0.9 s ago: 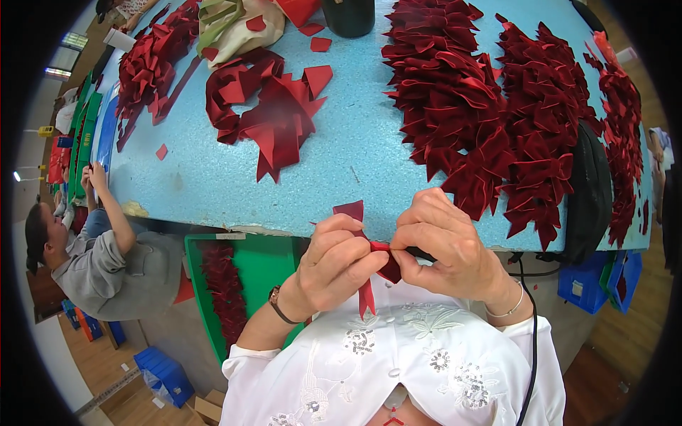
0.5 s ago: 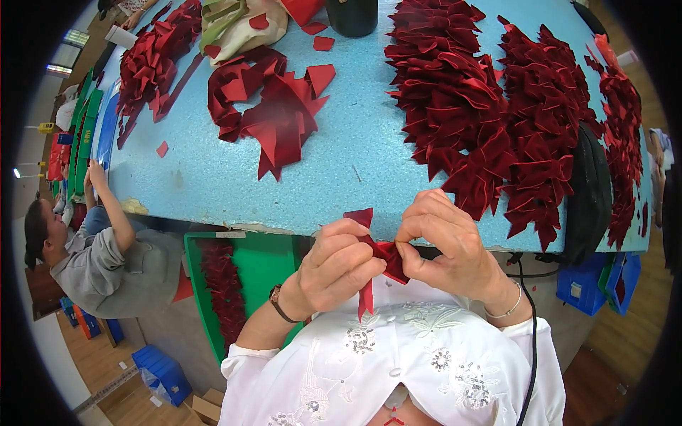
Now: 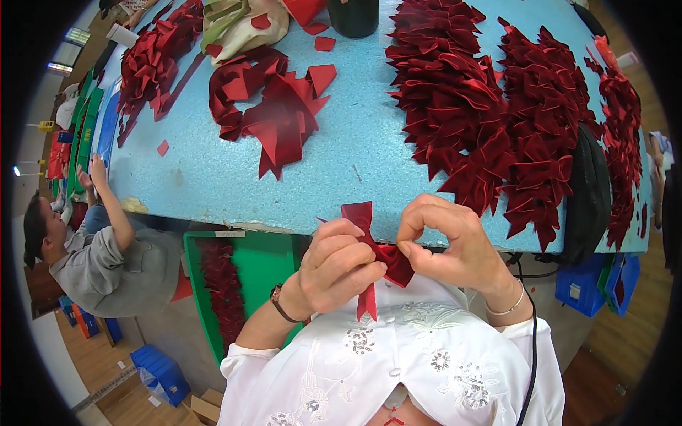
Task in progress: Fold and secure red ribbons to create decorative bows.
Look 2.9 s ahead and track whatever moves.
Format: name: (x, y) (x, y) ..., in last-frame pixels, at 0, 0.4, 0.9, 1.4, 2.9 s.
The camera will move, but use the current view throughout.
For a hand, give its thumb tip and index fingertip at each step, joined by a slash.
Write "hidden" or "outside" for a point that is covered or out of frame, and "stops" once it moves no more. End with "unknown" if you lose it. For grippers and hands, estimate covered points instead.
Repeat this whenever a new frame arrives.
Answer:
left hand: (372, 263)/(382, 263) (377, 266)/(383, 262) (377, 265)/(381, 261) (378, 246)/(384, 239) (380, 252)/(389, 235)
right hand: (410, 247)/(412, 240) (410, 252)/(412, 247) (405, 245)/(406, 240) (412, 260)/(410, 257) (402, 267)/(400, 242)

